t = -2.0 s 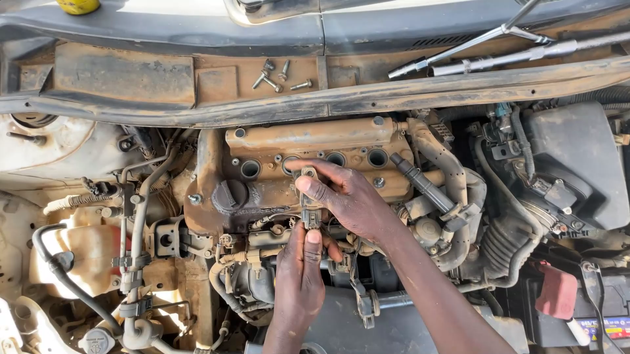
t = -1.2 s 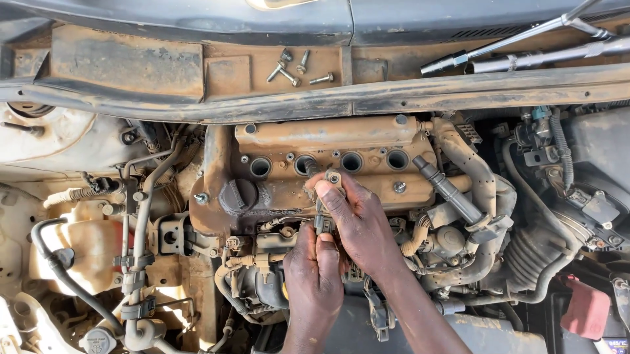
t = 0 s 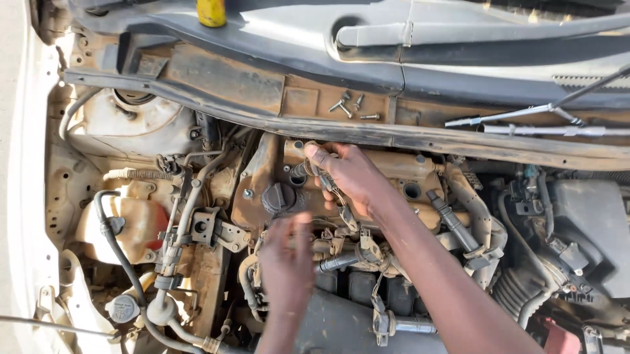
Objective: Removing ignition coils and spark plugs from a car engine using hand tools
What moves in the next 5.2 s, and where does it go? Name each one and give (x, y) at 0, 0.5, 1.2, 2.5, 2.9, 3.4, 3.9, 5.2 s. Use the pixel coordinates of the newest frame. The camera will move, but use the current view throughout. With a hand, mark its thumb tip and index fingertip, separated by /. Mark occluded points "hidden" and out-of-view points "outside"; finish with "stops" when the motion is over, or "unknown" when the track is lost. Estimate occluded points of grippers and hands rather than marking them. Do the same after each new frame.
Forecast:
black ignition coil: (315, 169) (301, 166) (301, 158) (296, 166) (302, 157) (293, 160) (298, 177) (245, 209)
spark plug: hidden hidden hidden hidden hidden hidden (267, 188) (224, 161)
left hand: (303, 220)/(305, 222) (241, 170)/(240, 168) (238, 164)/(237, 174) (242, 161)/(243, 173) (244, 163)/(244, 173) (241, 163)/(243, 174) (240, 163)/(243, 174) (253, 228)/(271, 229)
right hand: (306, 147)/(308, 163) (292, 163)/(313, 165) (296, 171)/(316, 160) (290, 179)/(313, 173) (294, 176)/(308, 175) (286, 170)/(304, 168) (303, 178)/(317, 169) (344, 272)/(362, 231)

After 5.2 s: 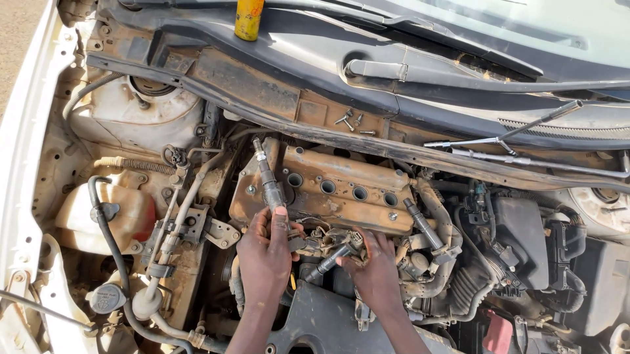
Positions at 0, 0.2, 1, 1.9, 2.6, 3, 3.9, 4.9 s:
black ignition coil: (273, 192) (266, 191) (295, 226) (305, 219) (287, 183) (287, 171) (285, 194) (311, 183)
black ignition coil: (337, 257) (341, 261) (370, 219) (346, 187) (340, 179) (332, 175) (332, 172) (349, 177)
spark plug: (259, 148) (253, 145) (278, 186) (287, 168) (266, 148) (262, 135) (265, 163) (312, 149)
left hand: (282, 208)/(291, 212) (274, 207)/(283, 209) (303, 251)/(308, 230) (319, 243)/(308, 228) (297, 194)/(311, 198) (297, 180)/(299, 180) (293, 211)/(300, 204) (311, 182)/(321, 190)
right hand: (338, 260)/(355, 226) (344, 246)/(358, 236) (364, 250)/(374, 226) (351, 204)/(365, 185) (334, 184)/(357, 177) (333, 180)/(341, 176) (322, 176)/(343, 175) (344, 188)/(358, 181)

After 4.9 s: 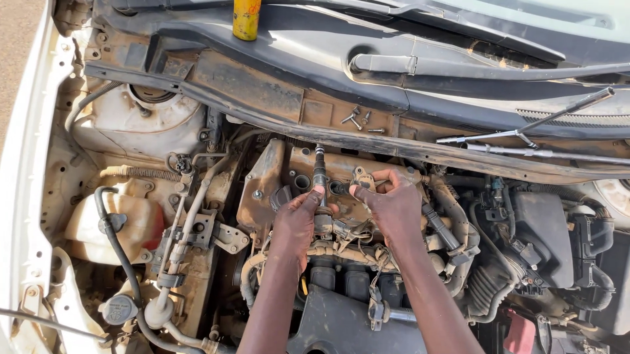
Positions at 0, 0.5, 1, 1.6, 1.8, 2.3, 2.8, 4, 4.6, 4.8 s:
black ignition coil: (320, 187) (326, 184) (317, 228) (302, 251) (283, 247) (274, 247) (280, 241) (292, 267) stops
black ignition coil: (359, 181) (363, 184) (373, 226) (384, 245) (384, 251) (365, 254) (352, 246) (386, 253) stops
black ignition coil: (397, 315) (397, 315) (397, 315) (397, 315) (397, 315) (397, 315) (397, 315) (409, 214) (403, 186) (403, 184)
spark plug: (319, 151) (330, 151) (323, 185) (303, 208) (281, 206) (275, 209) (279, 214) (281, 224) stops
spark plug: hidden (338, 185) (345, 194) (362, 198) (374, 202) (354, 201) (354, 199) (367, 202) stops
left hand: (320, 187)/(330, 194) (324, 185)/(335, 194) (316, 247)/(326, 251) (296, 267)/(305, 266) (281, 267)/(287, 276) (273, 271)/(265, 268) (320, 261)/(293, 251) (421, 246)/(416, 250) (253, 183)/(251, 180) (239, 176)/(246, 183)
right hand: (354, 191)/(369, 183) (356, 195)/(374, 183) (377, 257)/(395, 247) (393, 283)/(401, 268) (387, 288)/(392, 270) (367, 288)/(370, 274) (358, 292)/(359, 269) (402, 232)/(422, 208) (385, 190)/(402, 183) (389, 189)/(406, 186)

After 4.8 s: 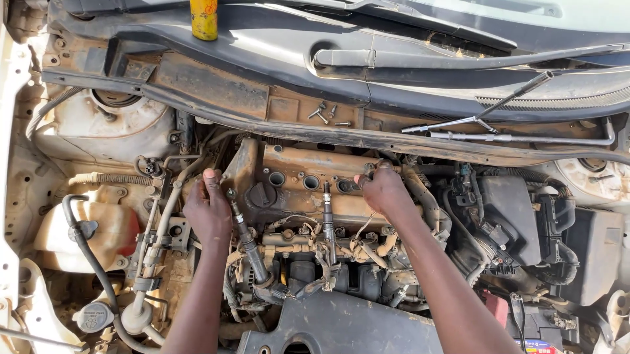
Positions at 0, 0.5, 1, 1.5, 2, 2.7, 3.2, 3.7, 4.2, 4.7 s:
black ignition coil: (370, 174) (354, 173) (351, 180) (349, 175) (363, 176) (368, 196) (377, 205) (379, 249) (387, 292) (412, 289)
spark plug: hidden hidden hidden hidden hidden (343, 185) (350, 184) (364, 195) (384, 221) (389, 278)
left hand: (206, 176)/(215, 182) (207, 235)/(206, 232) (128, 306)/(126, 300) (106, 322)/(104, 317) (180, 339)/(180, 331) (252, 319)/(252, 310) (333, 226)/(329, 217) (369, 190)/(370, 192) (396, 226)/(390, 221) (398, 283)/(391, 271)
right hand: (356, 180)/(374, 176) (344, 169)/(360, 171) (363, 197)/(358, 201) (345, 189)/(357, 191) (346, 173)/(359, 191) (375, 205)/(387, 199) (383, 223)/(397, 214) (376, 290)/(394, 273) (371, 307)/(389, 299) (394, 320)/(399, 305)

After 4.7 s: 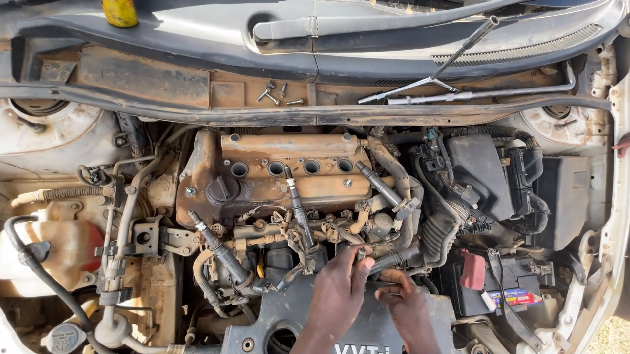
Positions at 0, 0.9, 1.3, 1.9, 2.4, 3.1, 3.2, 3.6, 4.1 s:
black ignition coil: (391, 261) (373, 265) stops
black ignition coil: (381, 187) (359, 161) (357, 150) (344, 153) (346, 152) (360, 153) (365, 159) (387, 201) (388, 243)
spark plug: (360, 256) (237, 280) (215, 284) (185, 302) (194, 302) (238, 304) (246, 301) (284, 251) (354, 218)
spark plug: hidden hidden hidden hidden hidden (335, 165) (336, 164) (345, 162) (365, 200)
left hand: (368, 260)/(363, 248) (248, 282)/(248, 268) (228, 285)/(229, 273) (202, 295)/(199, 288) (207, 296)/(206, 289) (249, 297)/(249, 286) (258, 296)/(258, 283) (303, 245)/(305, 240) (367, 221)/(363, 204)
right hand: (376, 293)/(381, 278) (361, 169)/(385, 154) (355, 158)/(371, 156) (346, 164)/(356, 150) (357, 160)/(353, 147) (358, 155)/(376, 158) (368, 160)/(381, 171) (408, 239)/(414, 225) (404, 286)/(404, 269)

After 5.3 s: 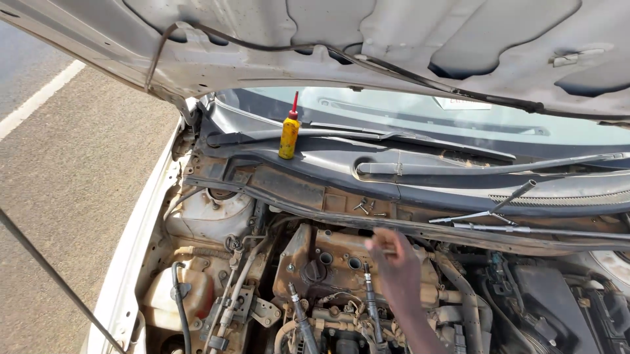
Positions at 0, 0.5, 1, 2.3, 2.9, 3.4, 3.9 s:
yellow oil bottle with red nozzle: (288, 138) (295, 136) outside outside hidden hidden hidden
right hand: (365, 243)/(372, 233) (281, 138)/(298, 140) outside outside unknown

